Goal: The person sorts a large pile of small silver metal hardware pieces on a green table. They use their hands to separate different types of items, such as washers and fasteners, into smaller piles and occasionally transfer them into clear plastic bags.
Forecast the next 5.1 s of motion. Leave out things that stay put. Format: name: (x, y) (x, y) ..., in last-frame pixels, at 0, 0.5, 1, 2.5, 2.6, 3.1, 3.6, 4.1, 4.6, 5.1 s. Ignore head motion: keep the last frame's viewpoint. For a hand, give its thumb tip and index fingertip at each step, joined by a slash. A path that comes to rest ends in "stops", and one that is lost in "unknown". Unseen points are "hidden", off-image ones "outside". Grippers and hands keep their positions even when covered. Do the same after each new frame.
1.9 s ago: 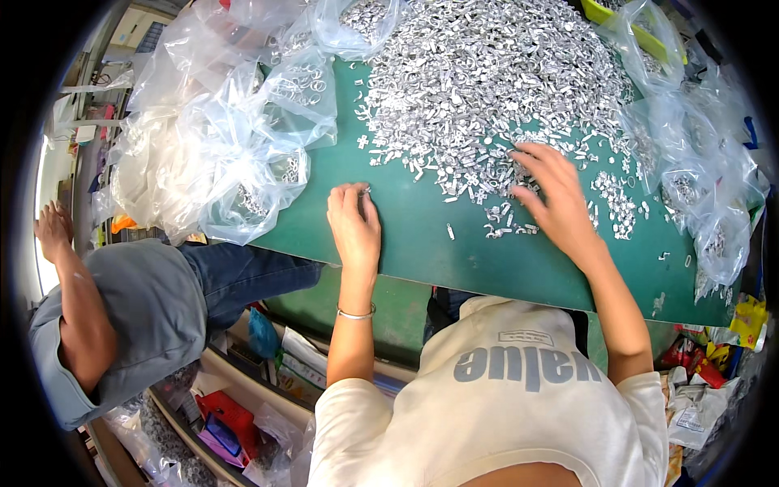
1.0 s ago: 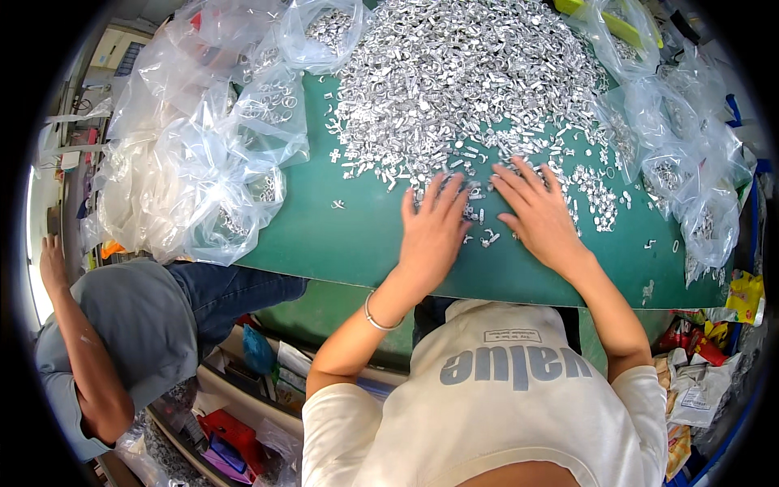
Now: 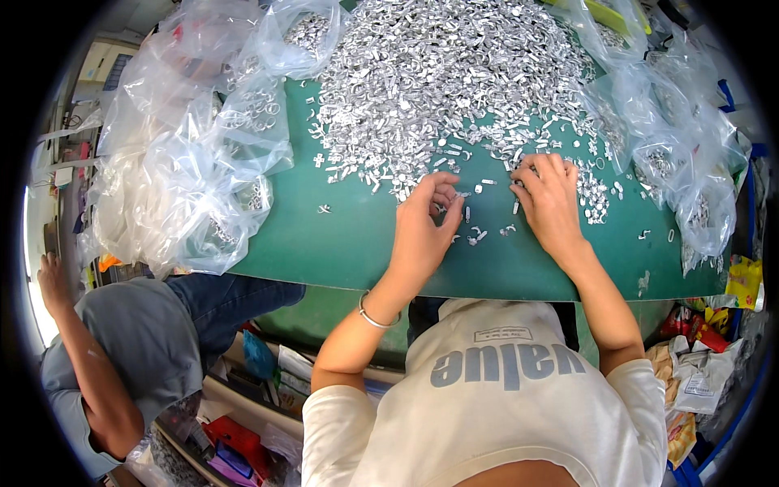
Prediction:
small leaf-shaped silver metal piece: hidden hidden (476, 226) hidden hidden (288, 198) stops
left hand: (462, 202)/(461, 186) (479, 224)/(491, 215) (481, 228)/(491, 216) (297, 201)/(298, 180) (296, 202)/(296, 181) (442, 233)/(450, 209) (456, 236)/(463, 219) (466, 249)/(470, 235) (458, 252)/(466, 235) (456, 244)/(458, 226)
right hand: (516, 188)/(517, 178) (514, 197)/(517, 186) (511, 197)/(515, 187) (502, 229)/(503, 216) (508, 223)/(510, 209) (498, 218)/(493, 196) (495, 222)/(493, 211) (498, 259)/(496, 247) (522, 245)/(520, 234) (502, 253)/(495, 240)

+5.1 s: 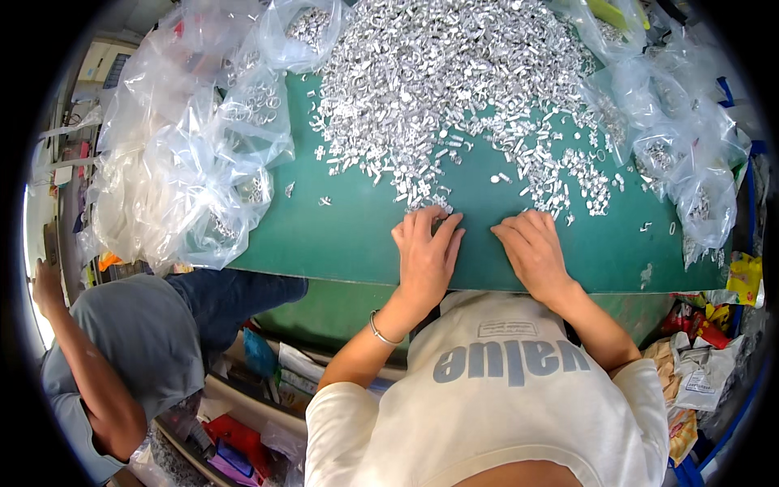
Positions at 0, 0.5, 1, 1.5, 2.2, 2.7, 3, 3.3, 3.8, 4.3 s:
small bunch of oblong silver metal pieces: hidden hidden hidden hidden (520, 241) (511, 247) (511, 251) (510, 255) hidden hidden
left hand: (458, 236)/(461, 218) (484, 256)/(488, 237) (483, 253)/(489, 237) (506, 250)/(513, 230) (500, 250)/(501, 239) (497, 264)/(502, 243) (499, 266)/(504, 252) (502, 266)/(504, 246) (501, 268)/(509, 256) (502, 265)/(510, 253)
right hand: (504, 246)/(498, 233) (508, 233)/(510, 228) outside (552, 223)/(547, 206) (538, 217)/(537, 198) (512, 240)/(513, 231) (513, 206)/(516, 199) (520, 260)/(515, 245) (513, 227)/(506, 199) (561, 201)/(562, 179)

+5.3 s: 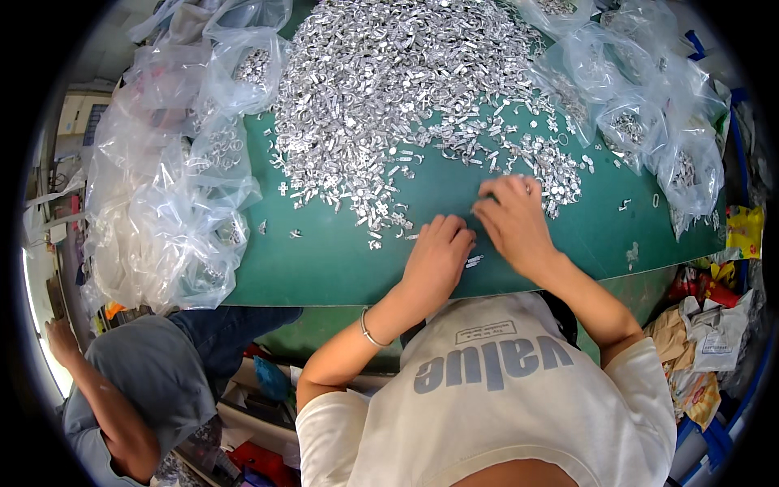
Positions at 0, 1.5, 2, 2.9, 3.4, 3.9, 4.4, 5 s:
left hand: (467, 245)/(470, 234) (463, 160)/(464, 135) (437, 155)/(442, 133) (440, 154)/(437, 145) (465, 204)/(467, 195) (438, 176)/(442, 155) (478, 250)/(483, 223) (489, 257)/(497, 228)
right hand: (484, 216)/(481, 208) (479, 158)/(476, 145) (480, 209)/(484, 198) (457, 139)/(458, 126) (469, 149)/(466, 137) (472, 157)/(473, 147) (503, 229)/(499, 219) (537, 193)/(538, 183)

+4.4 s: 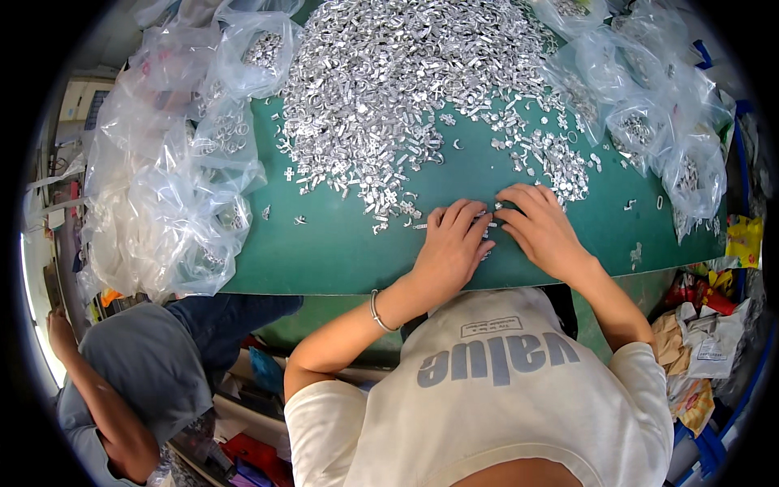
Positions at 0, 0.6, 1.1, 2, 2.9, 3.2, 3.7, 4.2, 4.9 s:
left hand: (484, 243)/(491, 215) (495, 250)/(505, 221) (488, 152)/(495, 139) (489, 218)/(499, 206) (496, 249)/(506, 231) (500, 256)/(515, 242) (517, 221)/(536, 200) (519, 187)/(533, 174) (512, 173)/(525, 159)
right hand: (510, 223)/(507, 212) (545, 189)/(546, 179) (527, 171)/(530, 163) (523, 213)/(525, 205) (516, 228)/(520, 219) (556, 226)/(566, 197) (564, 152)/(566, 136) (559, 204)/(574, 169) (588, 175)/(592, 160)

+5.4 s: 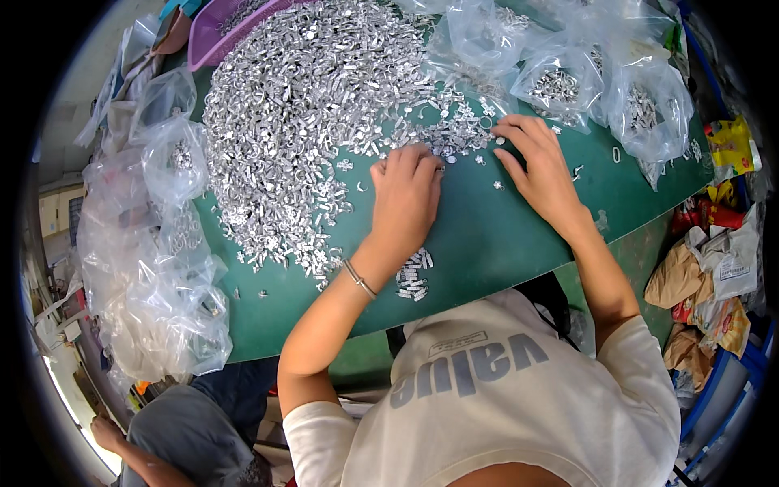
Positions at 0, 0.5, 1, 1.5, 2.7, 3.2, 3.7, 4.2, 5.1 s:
left hand: (438, 175)/(438, 160) (416, 171)/(422, 150) (419, 162)/(421, 142) (407, 181)/(408, 160) (456, 181)/(469, 149) (466, 233)/(475, 195) (455, 239)/(464, 202) (456, 261)/(468, 216) (463, 176)/(478, 136)
right hand: (497, 154)/(495, 132) (479, 159)/(472, 137) (465, 156)/(458, 142) (477, 161)/(479, 153) (516, 185)/(512, 157) (516, 228)/(519, 184) (515, 229)/(510, 182) (507, 268)/(503, 216) (539, 235)/(533, 194)

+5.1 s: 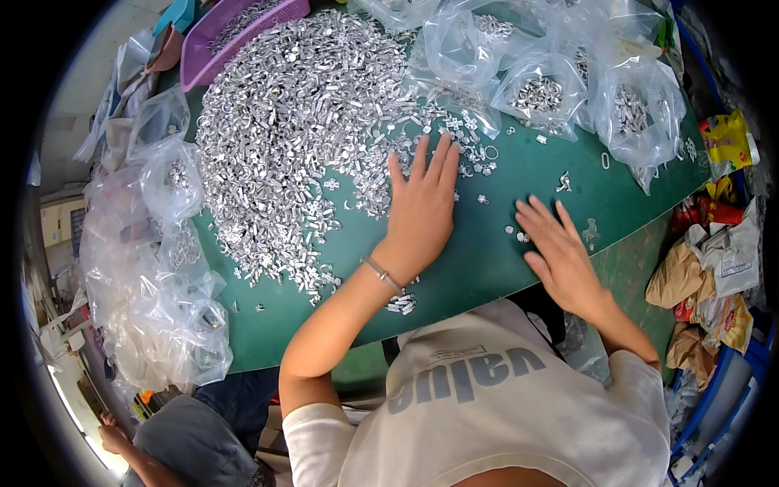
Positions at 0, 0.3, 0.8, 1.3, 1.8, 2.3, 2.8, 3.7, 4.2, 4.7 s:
left hand: (449, 189)/(463, 148) (461, 201)/(469, 164) (432, 217)/(440, 184) (388, 229)/(392, 193) (379, 234)/(381, 203) (393, 224)/(395, 190) (399, 230)/(402, 191) (375, 256)/(378, 221) (382, 248)/(369, 213) (377, 239)/(377, 222)
right hand: (527, 246)/(520, 205) (511, 167)/(496, 136) (484, 164)/(468, 140) (465, 205)/(445, 166) (452, 195)/(436, 157) (448, 220)/(419, 179) (429, 219)/(406, 176) (508, 285)/(494, 237) (446, 256)/(421, 210) (435, 257)/(408, 216)

